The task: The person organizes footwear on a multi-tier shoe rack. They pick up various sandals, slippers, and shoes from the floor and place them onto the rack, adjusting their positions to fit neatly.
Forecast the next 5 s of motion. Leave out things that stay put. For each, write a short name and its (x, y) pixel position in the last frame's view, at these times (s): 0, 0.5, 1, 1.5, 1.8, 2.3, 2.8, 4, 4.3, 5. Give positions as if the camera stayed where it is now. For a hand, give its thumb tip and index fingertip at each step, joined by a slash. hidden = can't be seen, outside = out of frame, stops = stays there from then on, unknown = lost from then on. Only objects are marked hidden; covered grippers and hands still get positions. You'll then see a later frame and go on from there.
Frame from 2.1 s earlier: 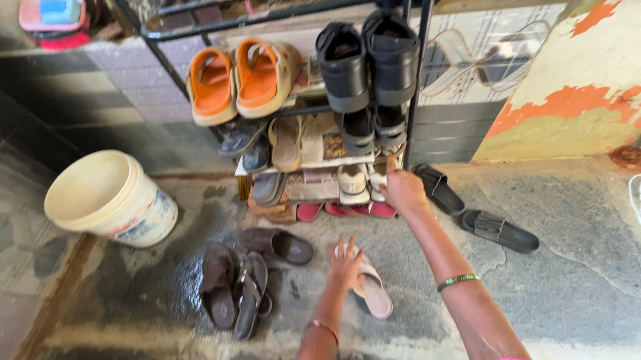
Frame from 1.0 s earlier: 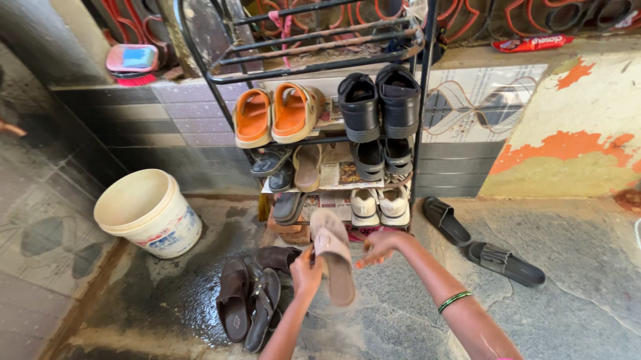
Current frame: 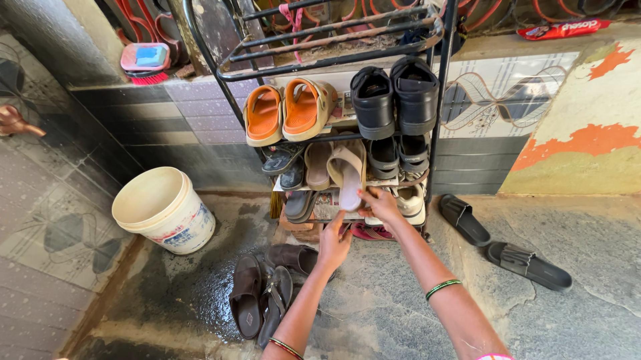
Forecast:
black slide with ribbed strap: (528, 265) (528, 265) (528, 265) (528, 265) (531, 268) (491, 282) (350, 272) (360, 286) stops
black slide with ribbed strap: (464, 220) (464, 220) (464, 220) (464, 220) (464, 220) (464, 220) (464, 220) (454, 231) (448, 267) (360, 276)
left hand: (349, 231)/(342, 208) (353, 241)/(346, 208) (364, 247)/(356, 216) (441, 258)/(450, 224) (439, 271)/(450, 244) (415, 295)/(424, 277) (385, 299)/(373, 264) (361, 284)/(365, 275) (358, 309)/(366, 292) (322, 355)/(321, 320)
right hand: (360, 190)/(363, 190) (354, 217)/(349, 203) (364, 218)/(345, 193) (463, 223)/(463, 209) (505, 256)/(502, 250) (482, 260)/(483, 261) (381, 264)/(375, 255) (438, 246)/(452, 233) (425, 270)/(444, 262) (348, 317)/(349, 285)

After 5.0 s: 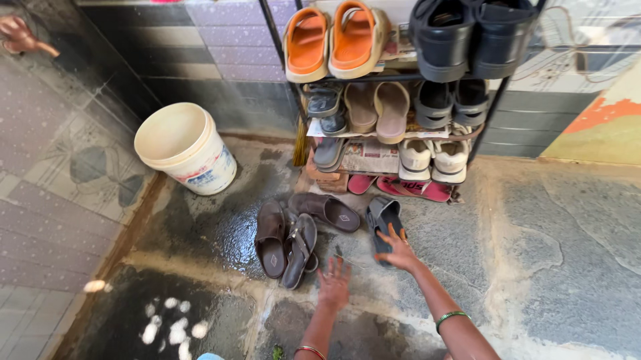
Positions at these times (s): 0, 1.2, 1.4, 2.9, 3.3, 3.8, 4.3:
black slide with ribbed strap: (393, 222) (408, 229) stops
dark grey flip-flop: (298, 250) (309, 243) (323, 238) outside outside outside outside
left hand: (347, 291)/(347, 261) (329, 251)/(328, 260) (343, 245)/(346, 255) (372, 147)/(365, 124) (379, 165)/(374, 144) (426, 64)/outside (420, 32)/outside
right hand: (375, 260)/(376, 231) (362, 275)/(358, 259) (358, 256)/(360, 252) (475, 12)/(466, 17) outside outside outside

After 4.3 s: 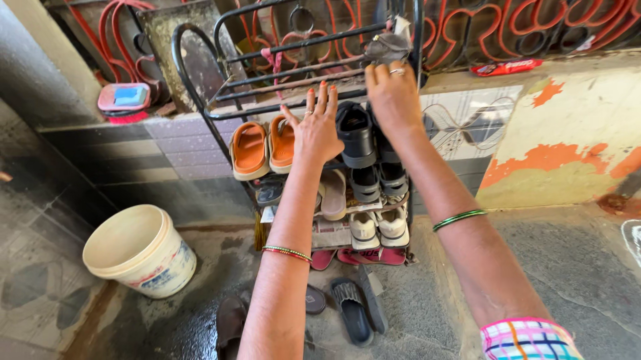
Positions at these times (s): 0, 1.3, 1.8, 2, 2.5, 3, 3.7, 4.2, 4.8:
dark grey flip-flop: (387, 51) hidden hidden hidden hidden (373, 57) (381, 52) (388, 50) (387, 51)
dark grey flip-flop: (257, 329) (257, 329) (257, 329) (257, 329) (256, 318) (319, 280) (337, 67) (343, 68) (343, 65)
left hand: (331, 143)/(332, 86) (309, 148)/(323, 108) (280, 294)/(276, 286) (299, 342)/(284, 331) (277, 327)/(269, 322) (344, 302)/(332, 293) (359, 105)/(347, 84) (353, 88)/(315, 65) (351, 89)/(338, 80)

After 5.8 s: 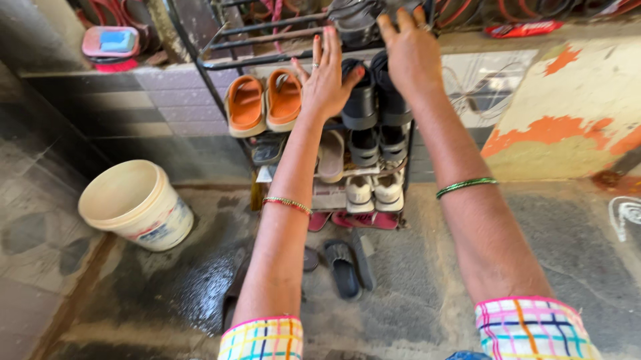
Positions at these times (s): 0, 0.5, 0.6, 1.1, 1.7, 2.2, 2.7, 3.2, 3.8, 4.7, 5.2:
dark grey flip-flop: (403, 8) hidden hidden hidden (385, 8) stops
dark brown leather sandal: (235, 292) (235, 292) (235, 292) (240, 292) (222, 223) (195, 178) (161, 152) (144, 36) (172, 34) (182, 37) (182, 37)
left hand: (362, 68)/(326, 26) (273, 198)/(256, 164) (268, 224)/(253, 196) (269, 283)/(260, 286) (249, 220)/(230, 213) (231, 164)/(221, 150) (230, 171)/(227, 138) (168, 159)/(177, 136) (209, 165)/(199, 140) (232, 176)/(216, 143) (239, 178)/(224, 144)
right hand: (396, 41)/(382, 16) (394, 59)/(401, 52) (394, 60)/(400, 55) (388, 61)/(390, 32) (381, 68)/(383, 21) (288, 225)/(262, 218) (271, 220)/(246, 212) (226, 89)/(205, 69) (229, 74)/(198, 49) (228, 91)/(198, 53) (231, 97)/(190, 56)

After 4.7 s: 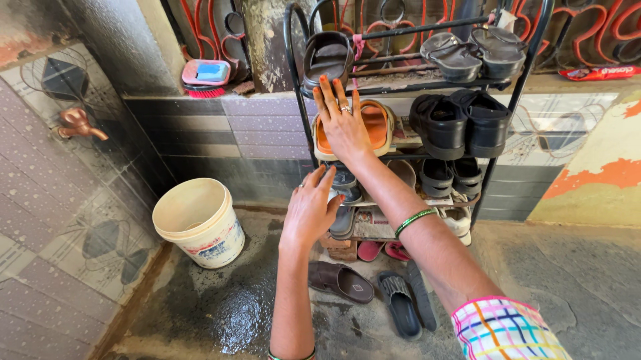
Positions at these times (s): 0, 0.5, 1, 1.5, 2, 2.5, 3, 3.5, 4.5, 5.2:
dark brown leather sandal: (339, 281) (339, 281) (339, 281) (339, 281) (342, 279) (343, 286) (394, 284) (401, 218) (383, 51) (364, 52)
left hand: (340, 197)/(330, 165) (346, 199)/(335, 166) (364, 204)/(362, 172) (387, 285)/(388, 267) (368, 302)/(347, 284) (357, 279)/(335, 290) (366, 254)/(376, 264) (346, 227)/(368, 208) (375, 191)/(387, 174) (360, 193)/(342, 164)
right hand: (333, 120)/(317, 86) (339, 125)/(314, 88) (399, 132)/(395, 90) (405, 131)/(404, 85) (397, 132)/(402, 88) (391, 139)/(402, 83) (383, 216)/(381, 178) (413, 287)/(406, 254) (375, 100)/(373, 72) (356, 96)/(349, 70)

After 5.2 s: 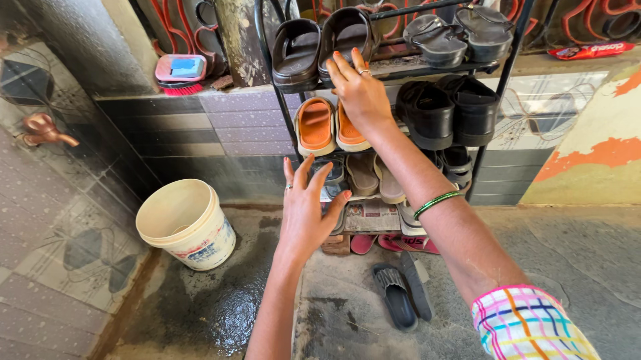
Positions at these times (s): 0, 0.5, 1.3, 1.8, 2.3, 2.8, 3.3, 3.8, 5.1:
dark grey flip-flop: (485, 31) (485, 31) (485, 31) (485, 31) (485, 31) (455, 33) (450, 34) (442, 40) hidden
dark grey flip-flop: (436, 40) (436, 40) (436, 40) (405, 46) (399, 45) (399, 45) (399, 45) (399, 45) hidden
left hand: (348, 195)/(327, 165) (361, 195)/(339, 160) (366, 198)/(325, 147) (367, 222)/(353, 174) (367, 232)/(357, 185) (369, 233)/(358, 185) (374, 234)/(362, 186) (384, 236)/(378, 194) (406, 308)/(389, 293)
right hand: (339, 89)/(331, 62) (346, 125)/(347, 81) (484, 82)/(475, 31) (407, 75)/(405, 65) (415, 78)/(415, 44) (450, 67)/(442, 49) (432, 76)/(424, 48) (468, 97)/(470, 57) (460, 102)/(467, 89)

